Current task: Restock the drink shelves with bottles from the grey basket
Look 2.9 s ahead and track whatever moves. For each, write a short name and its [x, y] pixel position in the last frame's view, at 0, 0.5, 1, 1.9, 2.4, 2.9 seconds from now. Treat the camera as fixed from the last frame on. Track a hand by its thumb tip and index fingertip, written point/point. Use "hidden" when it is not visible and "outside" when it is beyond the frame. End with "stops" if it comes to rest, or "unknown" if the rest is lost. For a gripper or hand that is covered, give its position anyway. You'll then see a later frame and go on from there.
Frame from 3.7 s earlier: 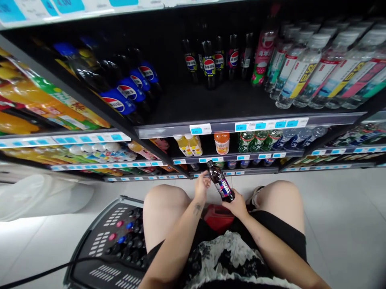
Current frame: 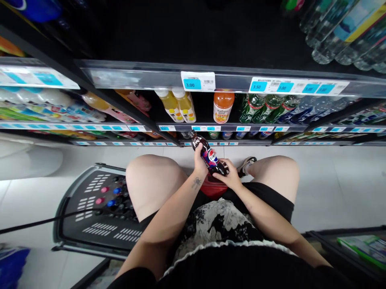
dark Pepsi bottle with magenta label: [209, 156] [211, 154] [213, 153] [214, 153] [207, 162] [185, 160]
right hand: [213, 173]/[218, 162] [216, 174]/[215, 168] [213, 174]/[219, 164] [214, 171]/[221, 161] [213, 179]/[217, 164] [211, 185]/[217, 189]

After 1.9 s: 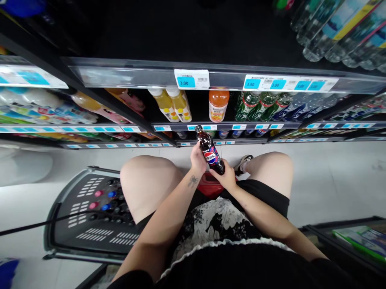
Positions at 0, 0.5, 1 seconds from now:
dark Pepsi bottle with magenta label: [210, 152] [204, 161] [180, 158]
left hand: [199, 141]/[206, 141] [198, 147]/[198, 148] [128, 140]/[163, 132]
right hand: [211, 170]/[218, 160] [210, 178]/[213, 163] [209, 184]/[215, 188]

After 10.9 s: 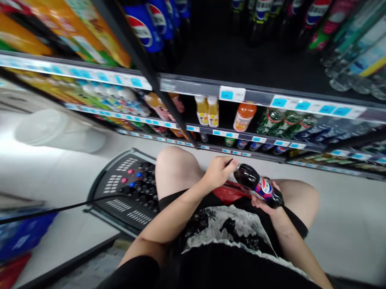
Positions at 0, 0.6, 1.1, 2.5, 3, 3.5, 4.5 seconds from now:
dark Pepsi bottle with magenta label: [258, 185] [232, 184] [230, 173] [243, 186] [240, 179] stops
left hand: [237, 157]/[225, 171] [228, 153]/[226, 161] unknown
right hand: [271, 178]/[248, 186] [234, 202]/[229, 191] [227, 189]/[227, 172] [253, 185]/[232, 203] [246, 176]/[233, 189] [246, 174]/[235, 187] [246, 174]/[235, 186]

